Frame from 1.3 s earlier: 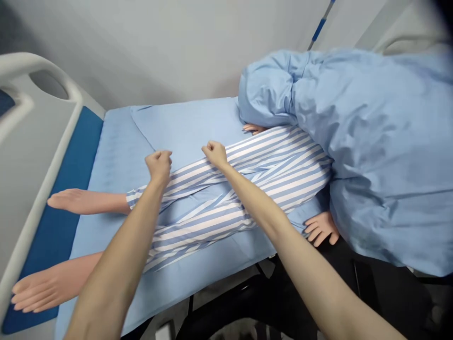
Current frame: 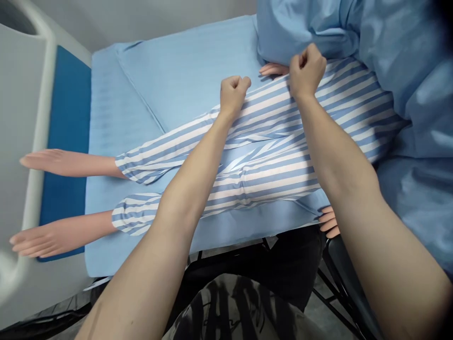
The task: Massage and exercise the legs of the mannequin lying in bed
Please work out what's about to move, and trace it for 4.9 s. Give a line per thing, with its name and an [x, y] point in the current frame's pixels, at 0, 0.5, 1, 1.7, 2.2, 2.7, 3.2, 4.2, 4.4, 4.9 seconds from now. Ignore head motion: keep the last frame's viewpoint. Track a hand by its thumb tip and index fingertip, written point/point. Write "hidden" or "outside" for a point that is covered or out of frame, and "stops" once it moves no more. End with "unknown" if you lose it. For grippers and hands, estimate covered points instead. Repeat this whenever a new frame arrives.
left hand: [247, 79]/[242, 89] [156, 128]/[147, 140] [109, 120]/[108, 136] [180, 104]/[172, 117] [201, 85]/[198, 93] [245, 85]/[241, 92] [209, 116]/[198, 127] [152, 195]/[144, 210] [171, 190]/[164, 206] [214, 181]/[206, 197]
right hand: [300, 57]/[304, 63] [251, 87]/[255, 98] [149, 123]/[156, 129] [199, 82]/[212, 94] [247, 71]/[256, 77] [289, 49]/[301, 58] unknown

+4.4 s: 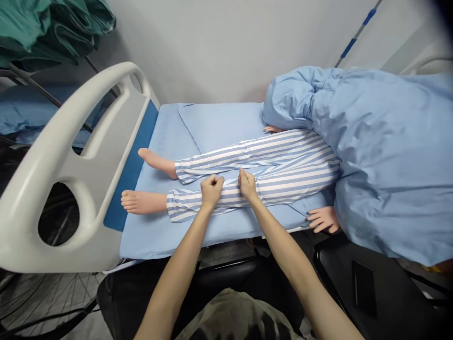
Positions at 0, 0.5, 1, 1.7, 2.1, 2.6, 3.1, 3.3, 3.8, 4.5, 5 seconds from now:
left hand: [219, 180]/[214, 189] [246, 177]/[241, 185] [273, 177]/[267, 183] [282, 180]/[278, 185] [283, 184]/[280, 187] [273, 184]/[268, 186] [193, 190]/[189, 195] [187, 184]/[182, 192] [207, 180]/[203, 188] [241, 169]/[237, 180] [268, 167]/[263, 175]
right hand: [243, 170]/[244, 184] [269, 171]/[271, 184] [288, 166]/[291, 179] [310, 160]/[309, 169] [308, 165]/[304, 168] [307, 165]/[305, 169] [214, 171]/[226, 184] [187, 179]/[200, 189] [221, 175]/[230, 183] [249, 172]/[257, 179] [279, 164]/[285, 174]

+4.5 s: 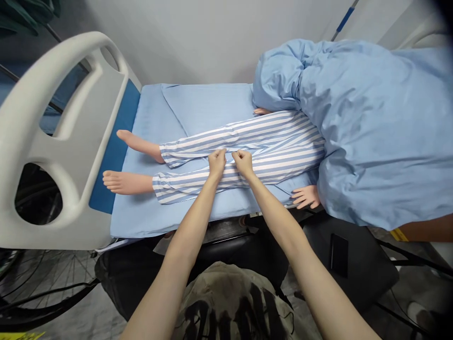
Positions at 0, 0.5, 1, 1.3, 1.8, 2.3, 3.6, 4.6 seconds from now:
left hand: [225, 149]/[221, 160] [252, 146]/[247, 154] [265, 157]/[259, 161] [266, 158]/[261, 162] [199, 156]/[191, 163] [181, 166]/[176, 173] [225, 158]/[220, 162] [259, 161]/[254, 165]
right hand: [234, 152]/[241, 159] [264, 144]/[270, 153] [295, 132]/[299, 139] [293, 139]/[296, 146] [290, 142]/[292, 147] [221, 147]/[228, 154] [267, 148]/[271, 157] [298, 139]/[295, 148]

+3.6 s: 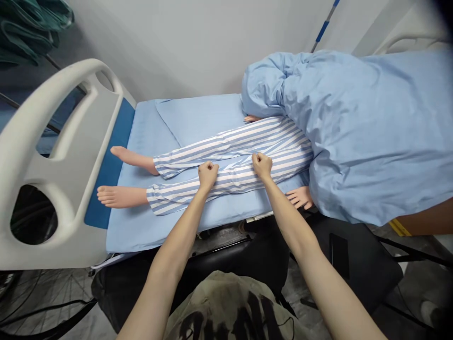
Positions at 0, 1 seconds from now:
left hand: [216, 165]/[212, 169] [251, 165]/[246, 169]
right hand: [257, 152]/[261, 161] [286, 142]/[285, 150]

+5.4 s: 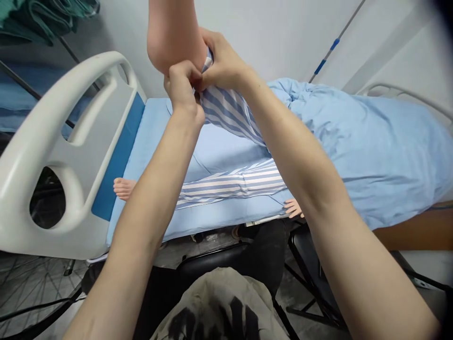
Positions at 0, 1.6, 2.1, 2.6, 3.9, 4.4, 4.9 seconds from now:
mannequin leg in striped pajamas: [230, 111] [223, 105] [228, 129] [231, 146] stops
mannequin leg in striped pajamas: [219, 187] [219, 187] [219, 187] [219, 187] [227, 156] [218, 175] [213, 186]
right hand: [192, 77]/[188, 61] [192, 72]/[180, 49] unknown

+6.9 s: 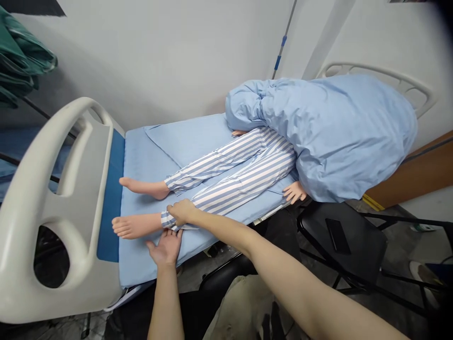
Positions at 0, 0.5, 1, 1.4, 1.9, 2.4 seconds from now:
mannequin leg in striped pajamas: [216, 198] [212, 172] [209, 152] [218, 176] [222, 199] [223, 198]
left hand: [143, 243]/[166, 221] [144, 239]/[171, 220] [144, 241]/[169, 220] [139, 245]/[165, 223] [142, 243]/[165, 223] [149, 236]/[165, 223]
right hand: [175, 222]/[171, 210] [158, 194]/[153, 178] [163, 128]/[156, 107] [160, 198]/[155, 180] [176, 225]/[173, 214] [175, 226]/[173, 214]

